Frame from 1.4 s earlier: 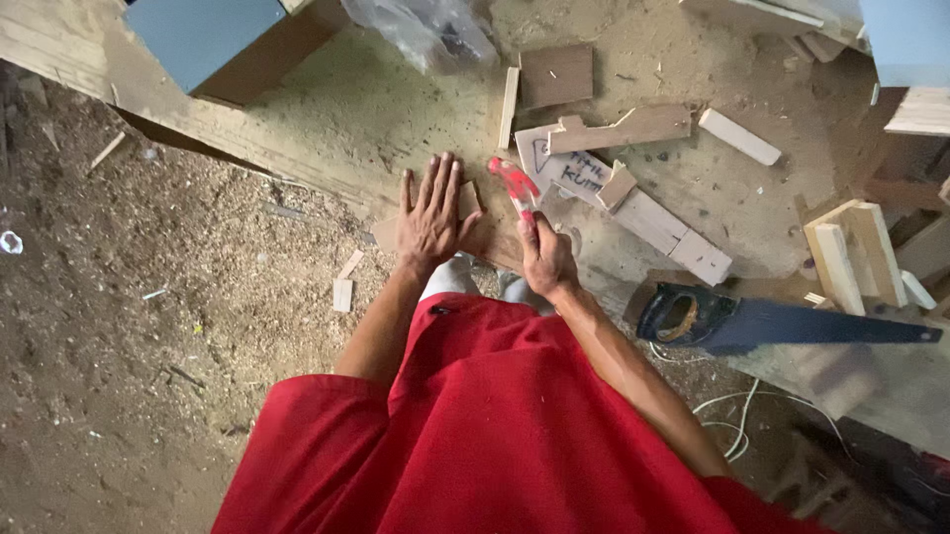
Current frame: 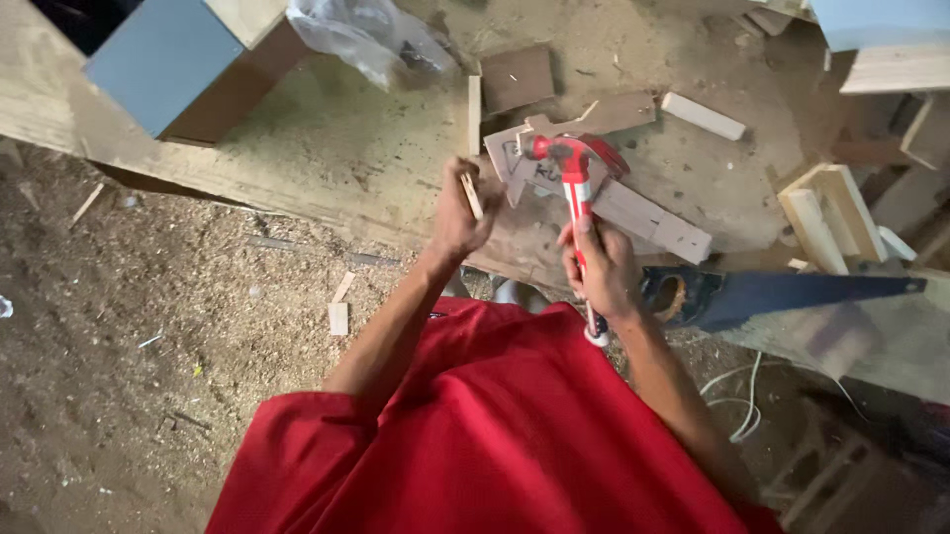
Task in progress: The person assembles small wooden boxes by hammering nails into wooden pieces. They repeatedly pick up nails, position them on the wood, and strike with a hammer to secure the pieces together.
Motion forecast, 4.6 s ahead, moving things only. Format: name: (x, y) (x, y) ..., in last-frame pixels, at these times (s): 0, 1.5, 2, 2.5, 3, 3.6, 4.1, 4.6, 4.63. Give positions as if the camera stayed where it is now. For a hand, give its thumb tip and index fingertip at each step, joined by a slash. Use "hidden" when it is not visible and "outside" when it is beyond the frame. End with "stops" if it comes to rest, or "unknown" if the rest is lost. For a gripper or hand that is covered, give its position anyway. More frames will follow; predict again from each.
red claw hammer: (580, 215) (557, 215) (537, 220) (532, 218) (540, 222) (527, 211) (566, 224) (533, 226) (545, 224)
short brown plywood strip: (471, 196) (478, 179) stops
left hand: (499, 190)/(474, 171) (485, 182)/(479, 164) (485, 179)/(477, 162) (485, 175)/(475, 155) (481, 180)/(476, 155) (487, 180)/(488, 155) (480, 189)/(476, 164) (482, 179)/(472, 150) (481, 181)/(472, 152)
right hand: (584, 217)/(564, 242) (540, 225)/(534, 225) (532, 234)/(540, 231) (527, 235)/(539, 236) (526, 244)/(524, 244) (524, 226)/(532, 219) (547, 231)/(555, 207) (531, 240)/(536, 222) (529, 239)/(535, 228)

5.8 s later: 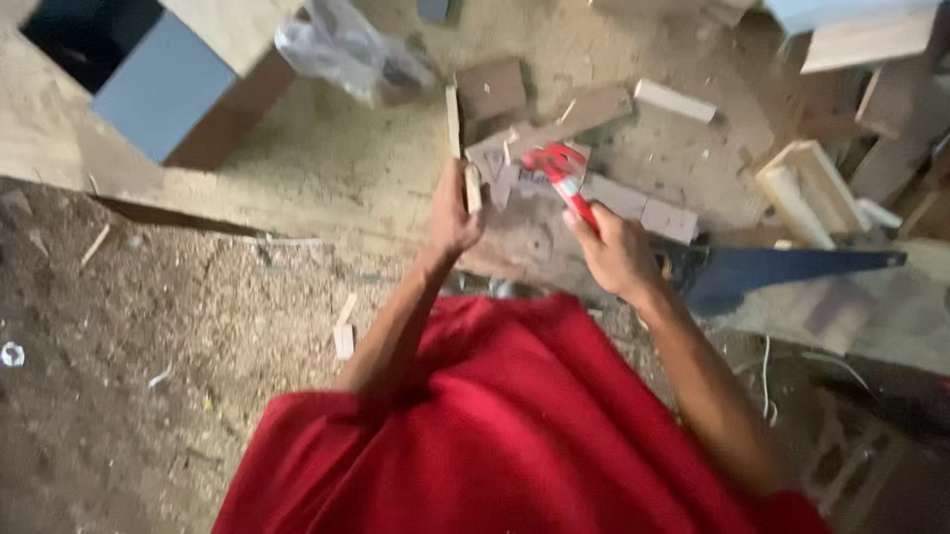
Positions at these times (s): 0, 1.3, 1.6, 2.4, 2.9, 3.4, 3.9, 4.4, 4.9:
red claw hammer: (582, 209) (658, 203) (638, 217) (581, 241) (562, 249) (570, 249) (585, 233) (596, 204) (563, 202)
short brown plywood strip: (473, 188) (635, 286) (532, 204) (488, 218) (494, 233) (498, 235) (502, 199) (480, 181) (483, 178)
left hand: (482, 190)/(474, 169) (645, 255)/(612, 224) (548, 205)/(566, 187) (500, 207)/(496, 196) (504, 222)/(511, 209) (507, 225)/(509, 208) (506, 195)/(503, 164) (491, 168)/(486, 159) (493, 169)/(488, 160)
right hand: (570, 217)/(585, 224) (642, 206)/(642, 229) (618, 223)/(616, 236) (572, 254)/(581, 224) (558, 259)/(568, 254) (570, 260)/(572, 256) (571, 252)/(579, 243) (584, 210)/(598, 219) (551, 215)/(553, 200)

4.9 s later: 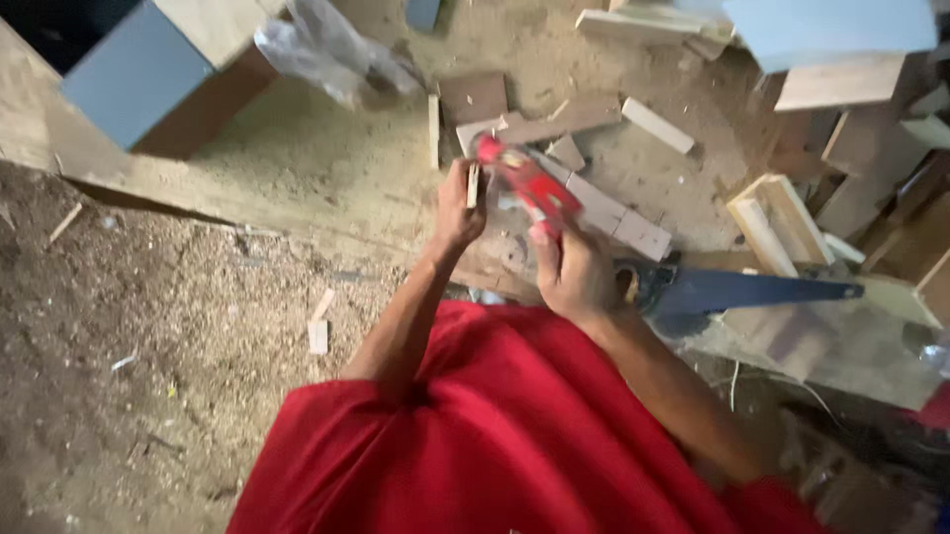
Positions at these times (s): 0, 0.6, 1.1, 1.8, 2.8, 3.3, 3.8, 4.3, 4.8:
red claw hammer: (546, 215) (539, 211) (548, 206) (656, 179) stops
short brown plywood strip: (473, 185) (470, 179) (471, 181) (478, 204) (493, 208) (519, 218) (572, 240) (578, 245) (610, 261)
left hand: (484, 177)/(479, 167) (480, 177)/(477, 169) (479, 177)/(475, 166) (493, 207)/(491, 209) (479, 161)/(495, 180) (511, 183)/(531, 186) (552, 229)/(550, 221) (545, 185)/(548, 199) (597, 255)/(588, 247)
right hand: (534, 227)/(538, 212) (526, 217)/(527, 212) (544, 220)/(558, 230) (652, 194)/(661, 183) (500, 242)/(518, 191) (512, 251)/(530, 186) (570, 251)/(557, 218) (594, 257)/(575, 231) (608, 266)/(589, 242)

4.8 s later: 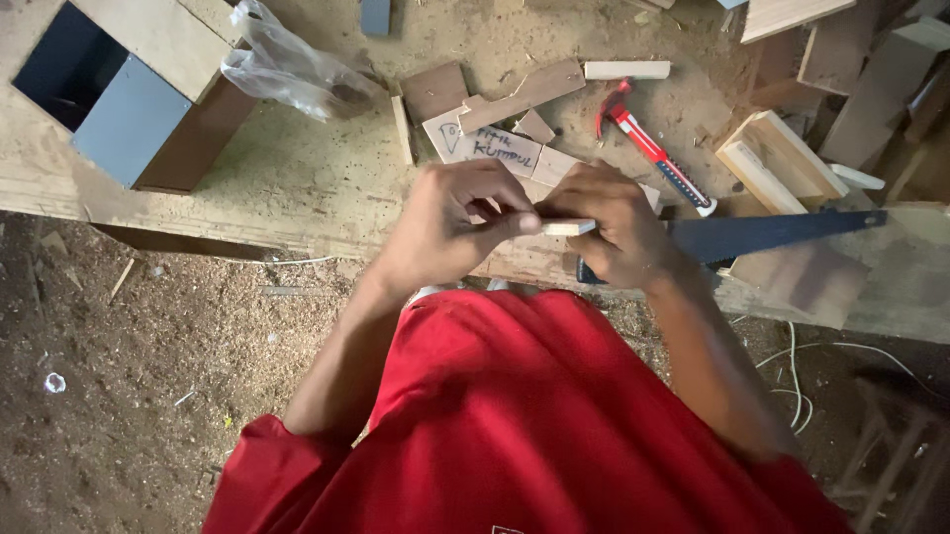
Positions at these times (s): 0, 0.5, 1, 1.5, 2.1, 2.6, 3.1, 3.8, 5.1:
short brown plywood strip: (561, 227) (566, 219) (576, 223) (574, 222) (586, 190) (563, 205) (530, 169) (495, 195) (408, 245)
wooden arrow sign with handwriting: (543, 162) (543, 162) (543, 162) (543, 162) (543, 162) (543, 162) (543, 162) (543, 162) (470, 191)
left hand: (534, 223)/(527, 217) (533, 190)/(533, 208) (547, 219)/(535, 207) (551, 205)/(547, 220) (551, 185)/(537, 160) (536, 198)/(535, 196) (501, 180)/(495, 171) (476, 182)/(494, 183) (389, 208)/(392, 208)
right hand: (569, 233)/(544, 213) (567, 225)/(549, 205) (585, 224)/(563, 208) (589, 218)/(570, 205) (587, 207)/(574, 182) (570, 221)/(551, 200) (532, 196)/(523, 171) (509, 209)/(507, 198) (507, 206)/(518, 208)

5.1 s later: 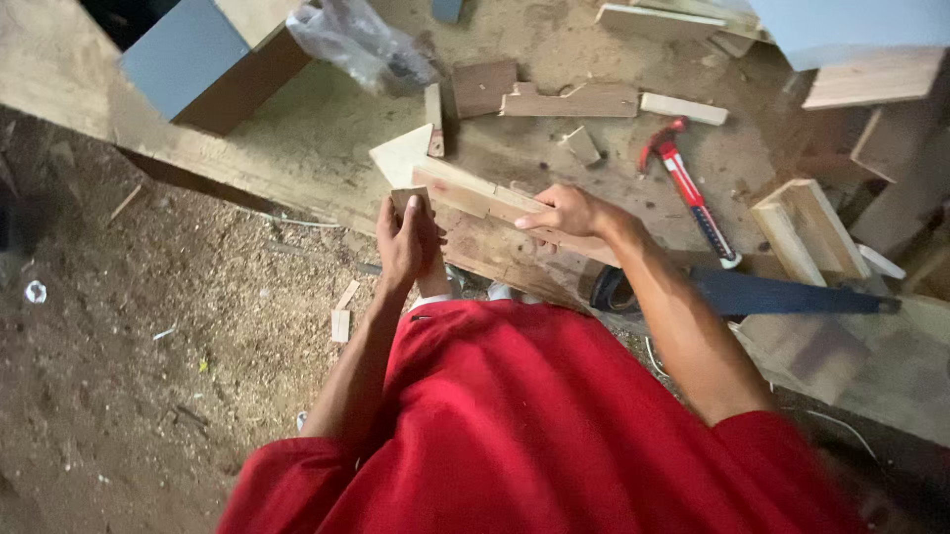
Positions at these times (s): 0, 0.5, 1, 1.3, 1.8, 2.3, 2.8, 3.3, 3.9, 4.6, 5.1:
red claw hammer: (683, 182) (683, 182) (683, 182) (683, 182) (683, 182) (683, 182) (683, 182) (696, 174) (692, 166) (657, 189) (647, 193)
short brown plywood strip: (422, 242) (376, 198) (423, 181) (423, 174) (417, 160) (440, 157) (482, 129) (499, 89) stops
wooden arrow sign with handwriting: (496, 202) (472, 187) (512, 186) stops
left hand: (414, 202)/(415, 202) (400, 206)/(391, 205) (430, 194)/(405, 184) (433, 207)/(407, 147) (433, 211)/(429, 167) (435, 205)/(433, 166) (436, 204)/(431, 162) (444, 146)/(445, 139) (402, 67)/(382, 39) (421, 52)/(417, 27) (483, 101)/(484, 103)
right hand: (530, 226)/(539, 230) (489, 211)/(500, 171) (490, 218)/(493, 175) (487, 221)/(488, 179) (493, 215)/(490, 176) (497, 213)/(498, 174) (506, 210)/(523, 166) (669, 183)/(696, 165) (683, 155)/(699, 151) (644, 163)/(661, 159) (634, 160)/(650, 153)

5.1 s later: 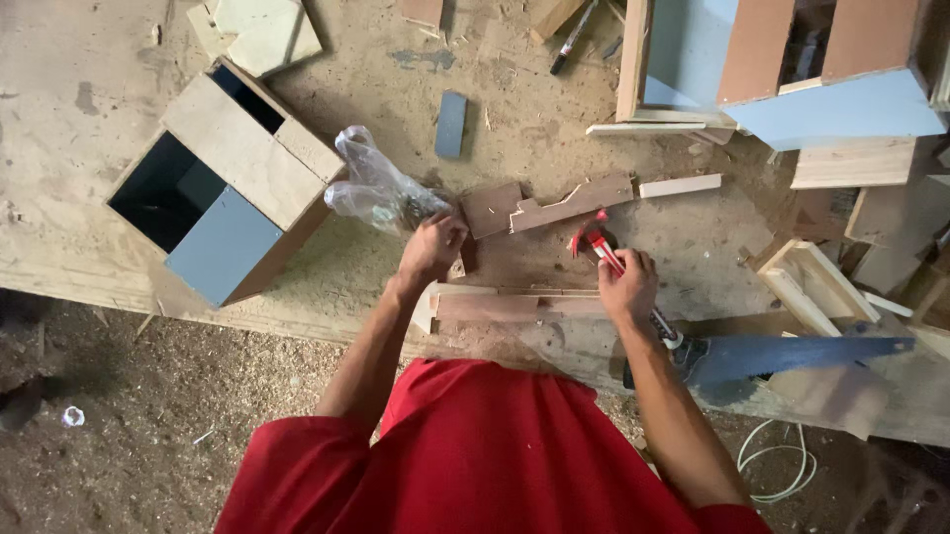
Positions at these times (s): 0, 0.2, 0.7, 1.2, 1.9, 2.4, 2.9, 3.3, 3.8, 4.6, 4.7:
left hand: (462, 231)/(464, 231) (463, 233)/(463, 230) (470, 259)/(470, 254) (466, 153)/(466, 148) (449, 16)/(433, 16) (454, 43)/(434, 18) (441, 24)/(430, 18) (446, 29)/(431, 13) (486, 106)/(479, 89) (461, 254)/(466, 241) (446, 259)/(450, 251)
right hand: (603, 262)/(616, 255) (604, 258)/(617, 250) (575, 254)/(589, 233) (507, 159)/(511, 145) (473, 89)/(475, 79) (477, 90)/(478, 83) (480, 90)/(480, 84) (487, 103)/(483, 95) (492, 112)/(492, 102) (508, 244)/(506, 237) (536, 238)/(538, 231)

